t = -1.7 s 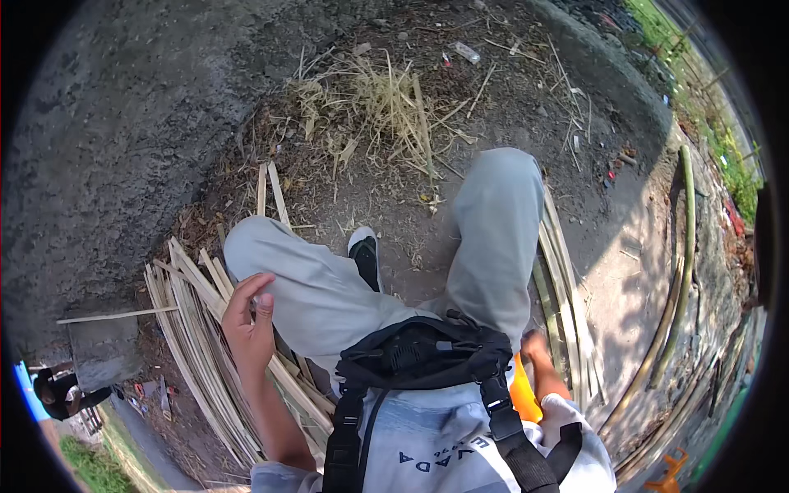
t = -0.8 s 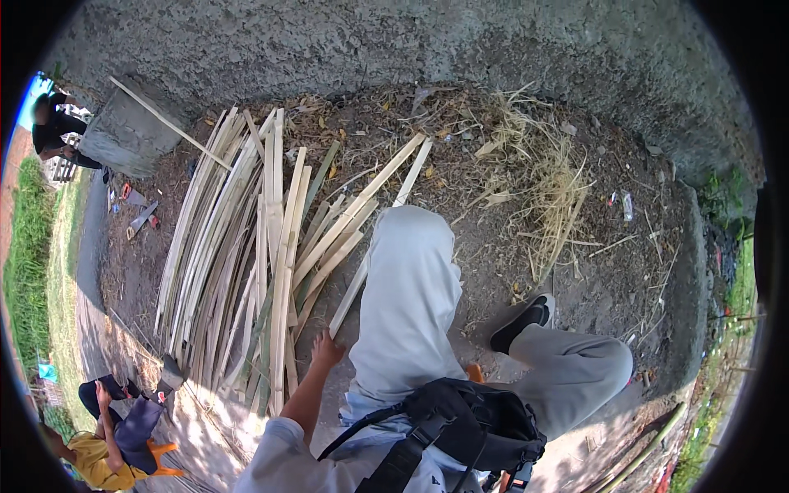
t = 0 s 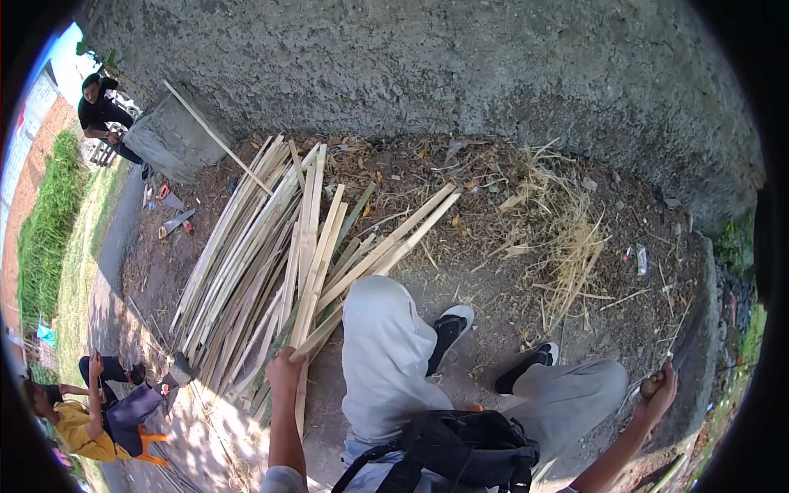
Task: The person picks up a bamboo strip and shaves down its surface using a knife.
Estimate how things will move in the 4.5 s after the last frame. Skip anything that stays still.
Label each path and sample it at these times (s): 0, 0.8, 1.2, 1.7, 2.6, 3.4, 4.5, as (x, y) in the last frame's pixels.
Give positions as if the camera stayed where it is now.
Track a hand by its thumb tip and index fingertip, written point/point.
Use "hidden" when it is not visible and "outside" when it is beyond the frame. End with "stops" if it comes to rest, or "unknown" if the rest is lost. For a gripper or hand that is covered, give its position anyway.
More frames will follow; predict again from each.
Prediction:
long flat bamboo strip: (387, 265) (339, 191) (406, 171) (399, 174) (487, 169) (404, 143) (404, 147)
long knife with wooden handle: (669, 355) (548, 227) (565, 233) (575, 228) (583, 228) (577, 225) (569, 225)
left hand: (304, 353)/(294, 348) (232, 107)/(184, 62) (394, 50)/(353, 12) (424, 96)/(418, 43) (566, 108)/(561, 97) (443, 75)/(463, 23) outside/(393, 1)
right hand: (670, 364)/(670, 356) (561, 269)/(563, 260) (565, 266)/(565, 261) (570, 255)/(571, 245) (581, 257)/(580, 257) (573, 256)/(574, 249) (566, 254)/(567, 248)

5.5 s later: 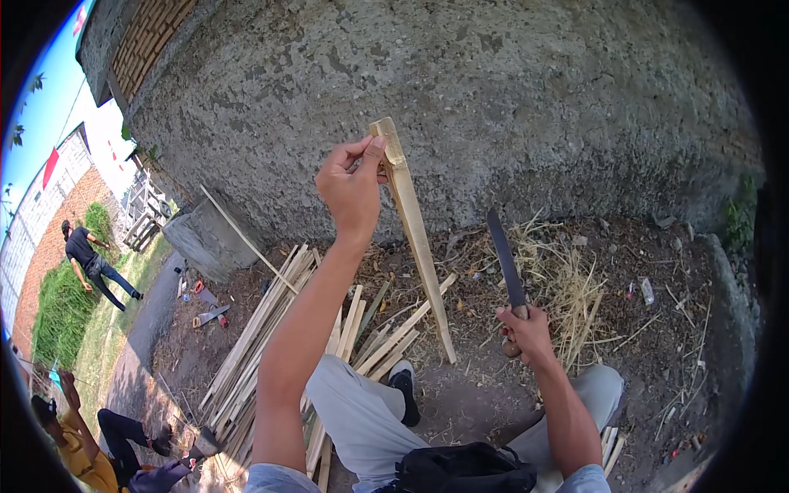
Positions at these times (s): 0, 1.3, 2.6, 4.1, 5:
long flat bamboo strip: (417, 234) (587, 271) (578, 301) (618, 289) (588, 289)
long knife with wooden handle: (510, 274) (607, 250) (661, 285) (679, 315) (657, 323)
left hand: (378, 136)/(374, 137) (435, 250)/(404, 222) (445, 294)/(447, 289) (504, 249)/(501, 217) (454, 214)/(457, 221)
right hand: (501, 308)/(509, 314) (560, 270)/(566, 277) (653, 293)/(650, 295) (681, 305)/(676, 310) (672, 304)/(669, 309)

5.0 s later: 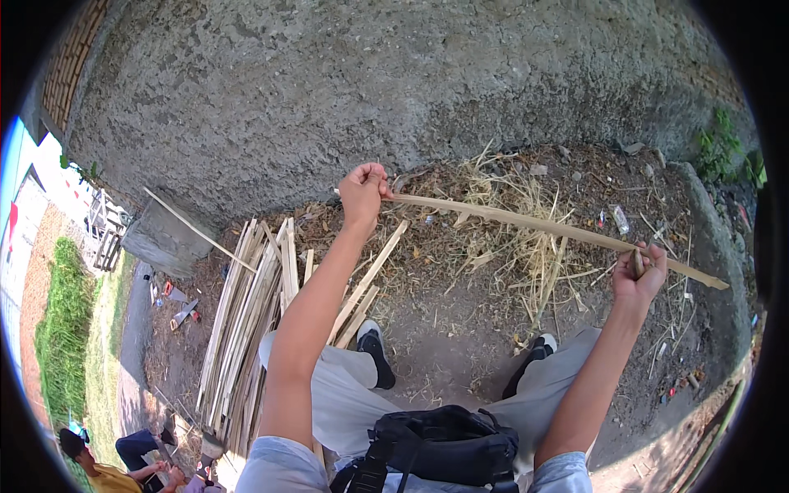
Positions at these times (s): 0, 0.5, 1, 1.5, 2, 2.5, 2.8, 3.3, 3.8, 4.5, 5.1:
long flat bamboo strip: (549, 227) (553, 224) (560, 198) (538, 219) (532, 237) (531, 221) (558, 198) (505, 196) (462, 230) (445, 257) (448, 258)
long knife with wooden handle: (637, 261) (648, 256) (660, 257) (656, 259) (658, 259) (661, 266) (673, 272) (641, 267) (606, 259) (559, 262) (551, 261)
left hand: (379, 160)/(385, 166) (368, 244)/(366, 242) (443, 207)/(437, 187) (431, 206)/(431, 193) (417, 223)/(420, 223) (350, 196)/(352, 201) (373, 239)/(375, 244) (436, 204)/(423, 187) (386, 215)/(403, 216) (391, 252)/(403, 252) (393, 255)/(405, 258)
right hand: (653, 240)/(650, 245) (665, 244)/(662, 244) (676, 250)/(670, 249) (668, 249)/(664, 243) (669, 248)/(663, 241) (673, 252)/(668, 245) (683, 260)/(679, 255) (655, 252)/(652, 246) (614, 242)/(610, 243) (566, 238)/(564, 241) (557, 236)/(558, 240)

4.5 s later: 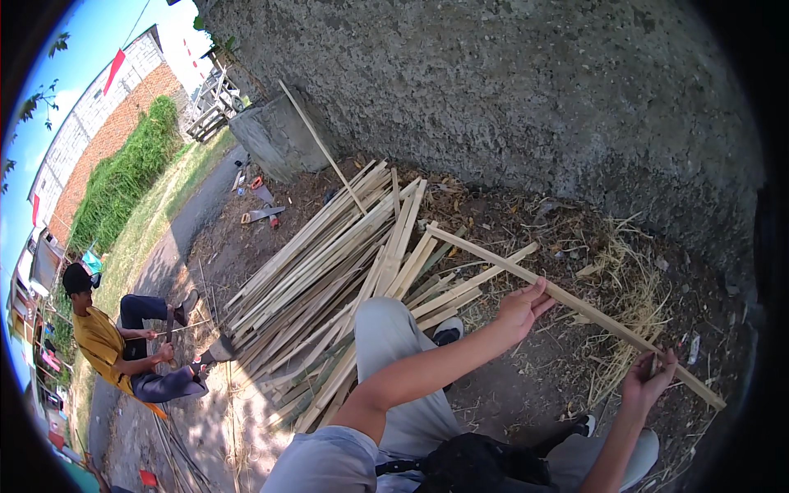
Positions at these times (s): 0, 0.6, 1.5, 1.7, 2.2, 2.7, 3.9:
long flat bamboo strip: (579, 307) (581, 309) (577, 312) (578, 312) (590, 323) (589, 323) (580, 294)
left hand: (539, 275)/(547, 281) (536, 278)/(542, 286) (536, 281)/(538, 286) (537, 280)/(541, 289) (546, 308)/(549, 295) (540, 304)/(541, 302) (531, 265)/(547, 246)

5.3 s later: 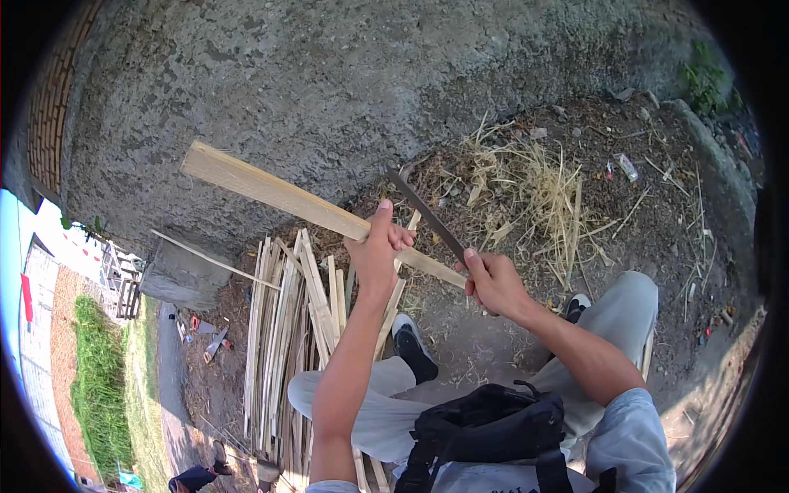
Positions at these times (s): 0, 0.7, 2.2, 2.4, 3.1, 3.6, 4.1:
long flat bamboo strip: (351, 227) (353, 228) (375, 253) (385, 248) (396, 262) (397, 290) (388, 300)
long knife with wooden handle: (434, 223) (397, 215) (380, 225) (392, 225) (412, 246) (433, 264) (401, 281)
left hand: (381, 199)/(385, 235) (309, 171)/(329, 210) (321, 202)/(330, 243) (333, 197)/(341, 239) (336, 210)/(344, 253) (342, 251)/(353, 292) (316, 291)/(323, 324)
right hand: (471, 249)/(464, 269) (442, 244)/(439, 269) (420, 265)/(424, 292) (433, 261)/(435, 288) (454, 273)/(456, 299) (458, 293)/(460, 314) (444, 313)/(451, 332)

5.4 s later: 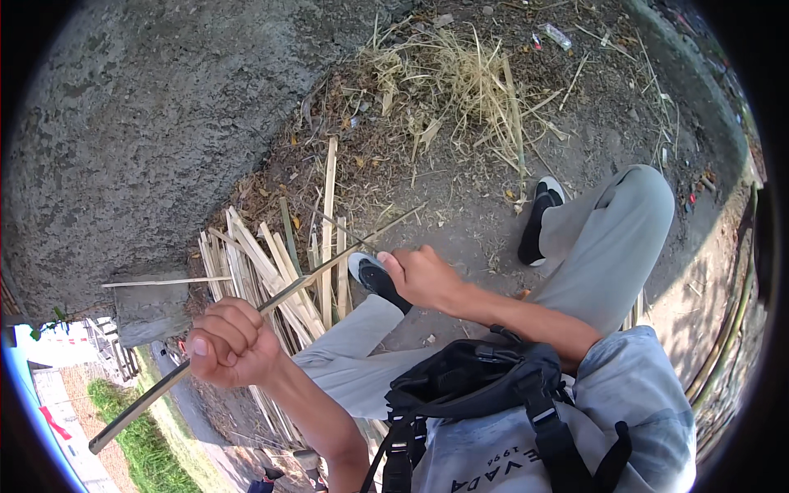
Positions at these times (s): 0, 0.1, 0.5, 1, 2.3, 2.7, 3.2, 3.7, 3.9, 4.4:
long flat bamboo strip: (288, 291) (287, 296) (281, 291) (265, 300) (255, 280) (245, 263) (240, 264) (244, 263) (246, 263) (259, 273)
long knife with wooden handle: (351, 237) (337, 240) (380, 259) (402, 238) (447, 220) (444, 213) (435, 223) (420, 228) (453, 220) (442, 221)
left hand: (195, 336)/(222, 356) (193, 343)/(223, 363) (182, 339)/(212, 360) (179, 326)/(208, 351) (171, 295)/(201, 325) (161, 271)/(189, 301) (156, 266)/(183, 296) (157, 268)/(181, 299) (161, 271)/(186, 302) (172, 312)/(196, 332)
right hand: (387, 252)/(399, 267) (388, 260)/(400, 275) (404, 255)/(416, 266) (414, 248)/(427, 252) (454, 238)/(465, 247) (458, 233)/(468, 245) (452, 237)/(462, 249) (447, 239)/(457, 250) (464, 233)/(473, 246) (454, 233)/(466, 246)

